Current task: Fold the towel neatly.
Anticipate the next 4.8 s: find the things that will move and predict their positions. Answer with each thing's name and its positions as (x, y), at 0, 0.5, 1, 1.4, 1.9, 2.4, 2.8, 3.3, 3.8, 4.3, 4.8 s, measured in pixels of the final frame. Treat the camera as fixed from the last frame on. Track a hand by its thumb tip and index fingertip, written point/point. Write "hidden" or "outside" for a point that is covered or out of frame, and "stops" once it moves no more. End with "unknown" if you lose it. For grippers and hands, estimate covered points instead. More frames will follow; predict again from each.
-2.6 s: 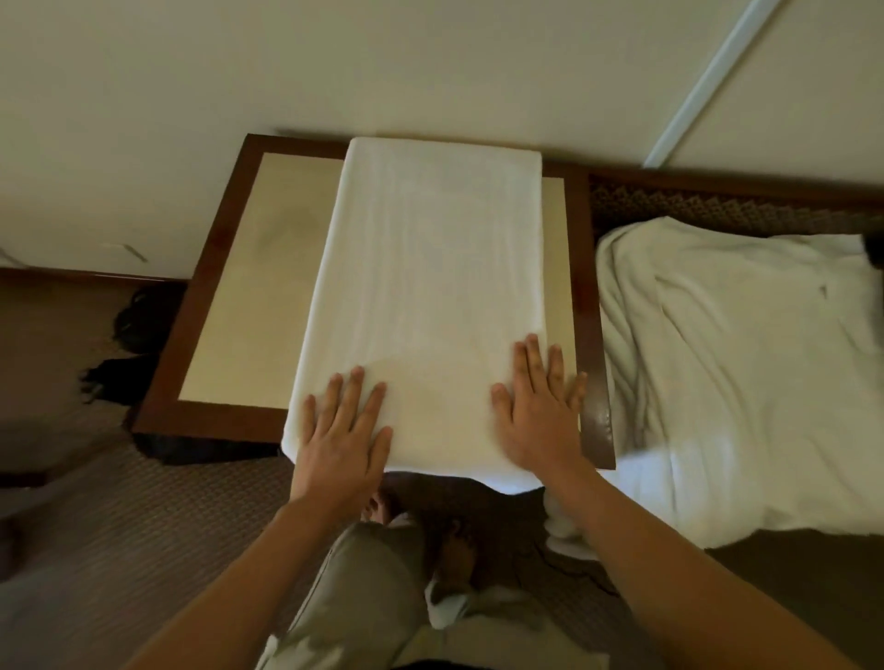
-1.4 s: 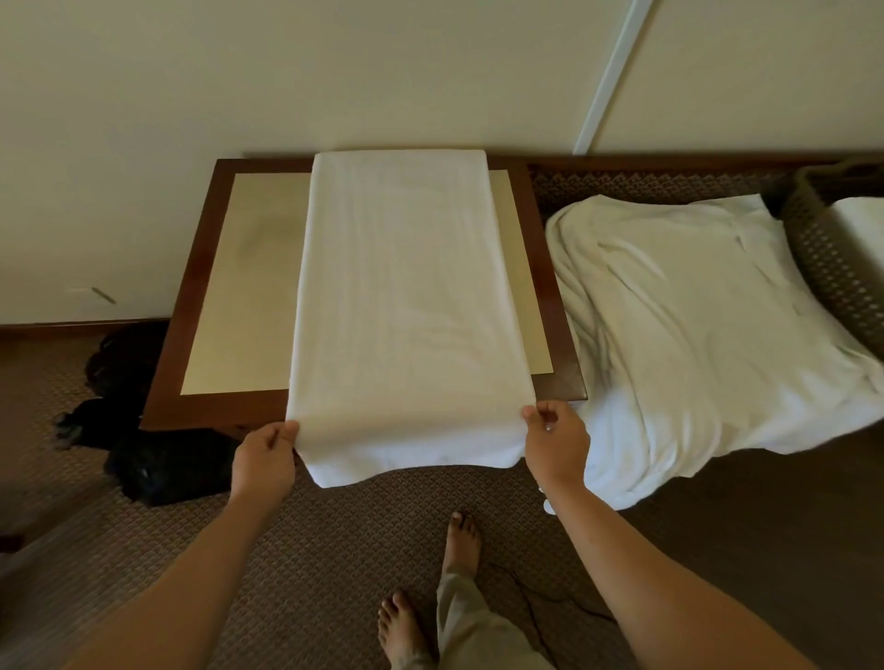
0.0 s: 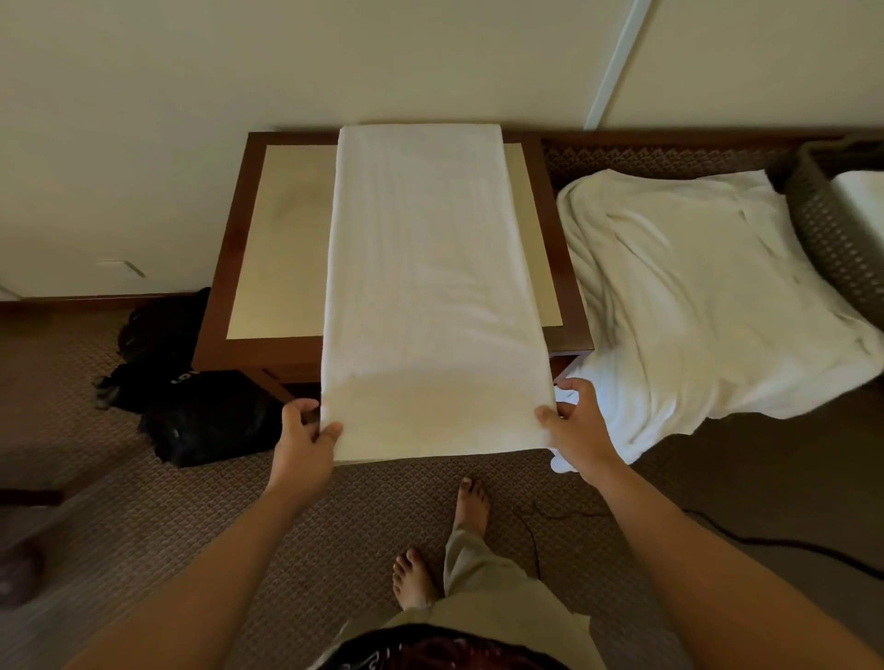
white towel with gold hotel lettering: (430, 290) (423, 297) (416, 246) (420, 216) (423, 216) (421, 217) (421, 217) (411, 236) (401, 242) (406, 230) (406, 220)
left hand: (334, 420)/(319, 406) (304, 440)/(320, 415) (296, 312)/(308, 315) (318, 189)/(327, 210) (337, 198)/(325, 207) (365, 231)/(352, 207) (373, 309)/(353, 261) (311, 310)/(322, 292) (270, 211)/(283, 211) (298, 141)/(307, 152) (328, 138)/(319, 150)
right hand: (541, 406)/(554, 389) (550, 425)/(538, 398) (535, 293)/(536, 313) (514, 188)/(509, 210) (507, 197)/(517, 213) (468, 222)/(478, 199) (480, 304)/(483, 256) (499, 307)/(487, 291) (525, 223)/(518, 224) (501, 146)/(500, 150) (485, 150)/(487, 161)

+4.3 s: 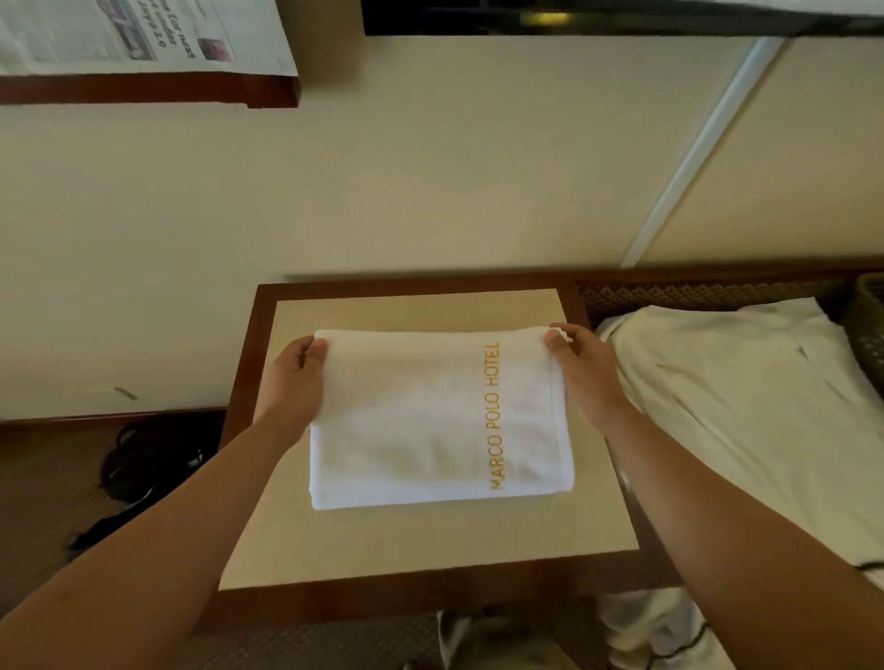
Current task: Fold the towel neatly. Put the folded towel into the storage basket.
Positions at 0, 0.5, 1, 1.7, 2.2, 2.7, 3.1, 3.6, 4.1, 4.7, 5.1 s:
white towel with gold hotel lettering: (439, 417) (435, 390) (399, 398) (344, 444) (346, 446) (344, 447) (344, 447) (347, 451) (378, 472) (761, 589) outside
left hand: (318, 337)/(326, 340) (348, 306)/(337, 312) (339, 411)/(333, 402) (292, 435)/(270, 444) (286, 386)/(289, 420) (335, 393)/(332, 357) (313, 409)/(297, 370) (294, 459)/(265, 429) (348, 462)/(329, 431) (752, 563)/(717, 507) outside
right hand: (551, 334)/(549, 333) (523, 314)/(524, 321) (518, 387)/(521, 406) (389, 449)/(415, 462) (399, 396)/(422, 428) (364, 393)/(377, 355) (379, 408)/(413, 368) (401, 432)/(439, 449) (407, 478)/(421, 485) (842, 630)/(851, 628) outside

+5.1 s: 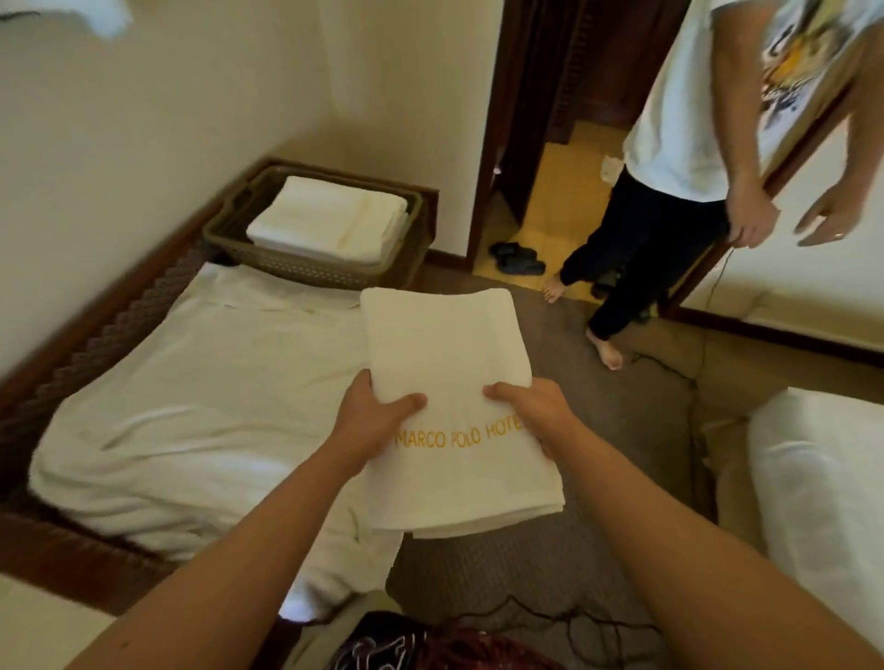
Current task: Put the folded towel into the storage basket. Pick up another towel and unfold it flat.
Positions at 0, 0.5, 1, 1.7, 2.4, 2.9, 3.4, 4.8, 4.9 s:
white towel with gold hotel lettering: (453, 407) (494, 280) (446, 183) (328, 194) (333, 213) (324, 207) stops
plain white towel: (221, 407) (221, 407) (221, 407) (221, 407) (221, 407) (221, 407) (221, 407) (337, 416) (349, 430)
left hand: (423, 395)/(392, 378) (474, 263)/(452, 253) (428, 165)/(407, 165) (315, 179)/(297, 200) (349, 224)/(336, 240) (276, 258)/(261, 264) (194, 314)/(185, 314) (315, 294)/(309, 299) (321, 333)/(310, 346)
right hand: (487, 393)/(490, 388) (521, 262)/(525, 263) (466, 160)/(469, 165) (339, 159)/(343, 170) (374, 203)/(375, 206) (296, 237)/(273, 233) (236, 303)/(224, 302) (325, 307)/(325, 317) (342, 322)/(338, 327)

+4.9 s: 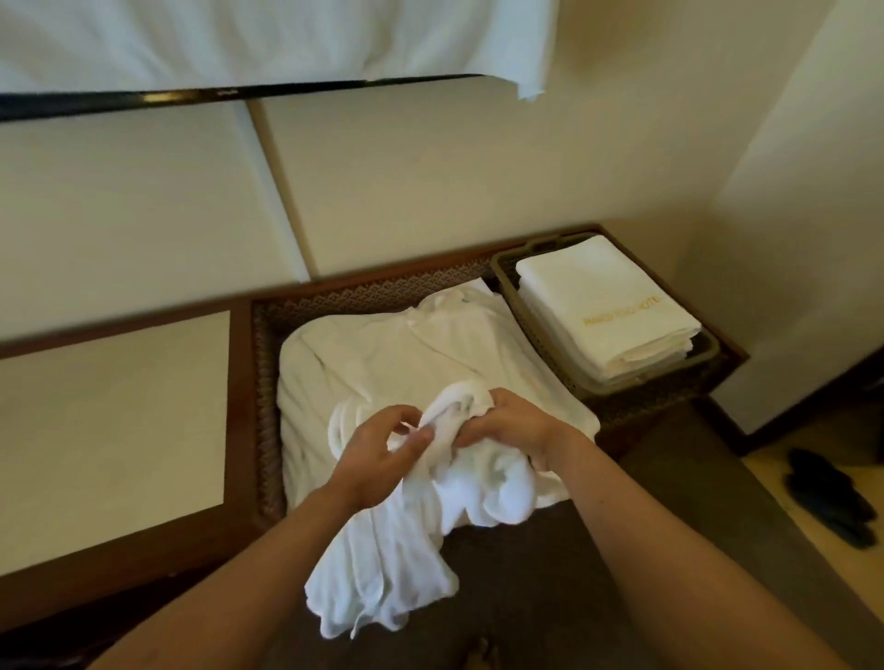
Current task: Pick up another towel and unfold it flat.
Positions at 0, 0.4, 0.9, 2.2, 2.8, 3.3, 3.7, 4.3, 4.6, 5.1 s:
plain white towel: (421, 504) (323, 622) outside outside outside outside outside outside outside outside
left hand: (431, 427)/(426, 423) (284, 585)/(285, 603) outside outside outside outside outside outside outside outside
right hand: (449, 437)/(452, 433) (278, 563)/(293, 548) outside/(7, 623) outside outside outside outside outside outside outside

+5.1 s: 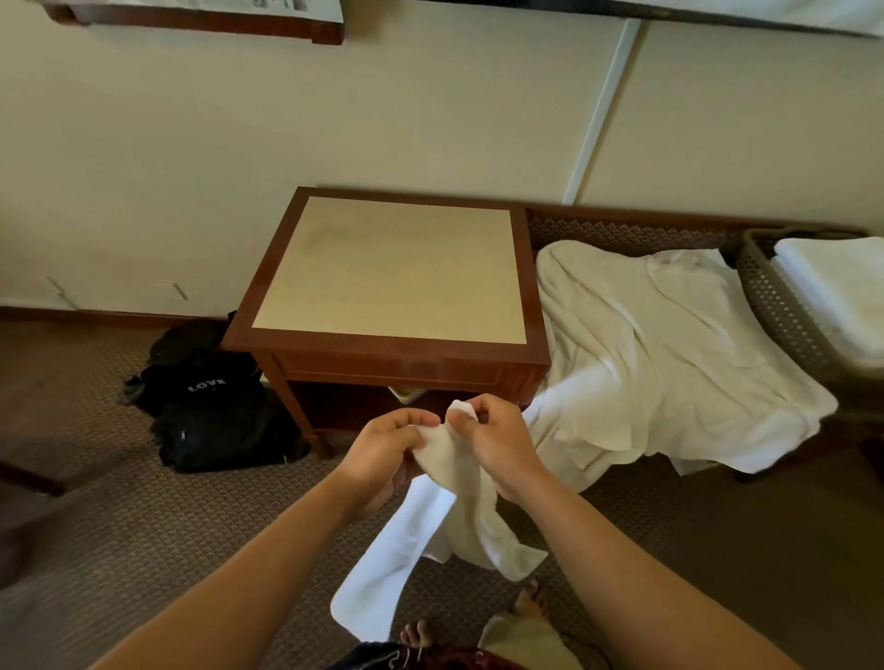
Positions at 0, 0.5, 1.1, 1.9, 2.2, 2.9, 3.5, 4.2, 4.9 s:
plain white towel: (442, 511) (439, 502) (432, 524) (430, 519) (453, 512) (451, 487) (426, 496) (460, 487) (471, 508)
left hand: (423, 442)/(438, 431) (419, 453)/(445, 447) (437, 437)/(435, 461) (433, 452)/(436, 467) (437, 462)/(444, 477) (422, 456)/(422, 471) (447, 421)/(460, 428) (428, 434)/(438, 425) (465, 443)/(457, 440)
right hand: (455, 409)/(455, 418) (461, 430)/(458, 437) (442, 429)/(426, 433) (457, 423)/(440, 429) (457, 410)/(442, 422) (461, 373)/(446, 389) (432, 459)/(427, 388) (473, 411)/(471, 419) (468, 426)/(480, 437)

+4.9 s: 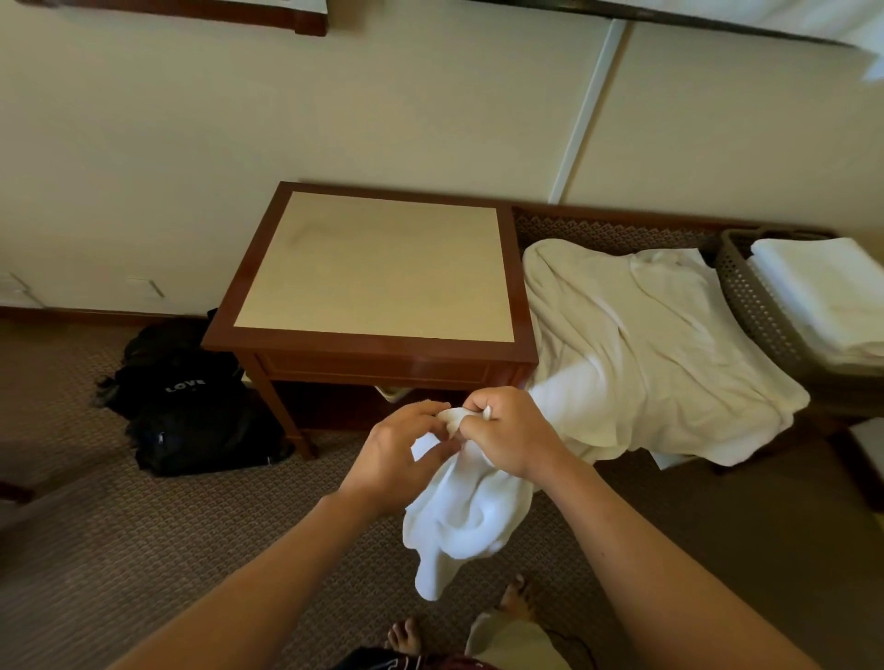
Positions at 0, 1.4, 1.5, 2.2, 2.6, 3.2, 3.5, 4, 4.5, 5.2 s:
plain white towel: (463, 508) (423, 455) (419, 453) (423, 446) (426, 419) (440, 266) (444, 253) (425, 246) (394, 238) (384, 261)
left hand: (457, 443)/(448, 441) (278, 412)/(296, 404) (269, 407)/(286, 395) (280, 386)/(305, 368) (302, 364)/(320, 350) (353, 189)/(364, 190) (365, 185)/(374, 187) (385, 207)/(366, 191) (293, 179)/(293, 187) (292, 215)/(280, 210)
right hand: (460, 427)/(471, 437) (562, 376)/(562, 388) (559, 389)/(550, 399) (586, 409)/(575, 397) (594, 365)/(595, 353) (551, 206)/(548, 205) (538, 197)/(535, 199) (466, 194)/(468, 176) (386, 196)/(391, 192) (384, 229)/(390, 221)

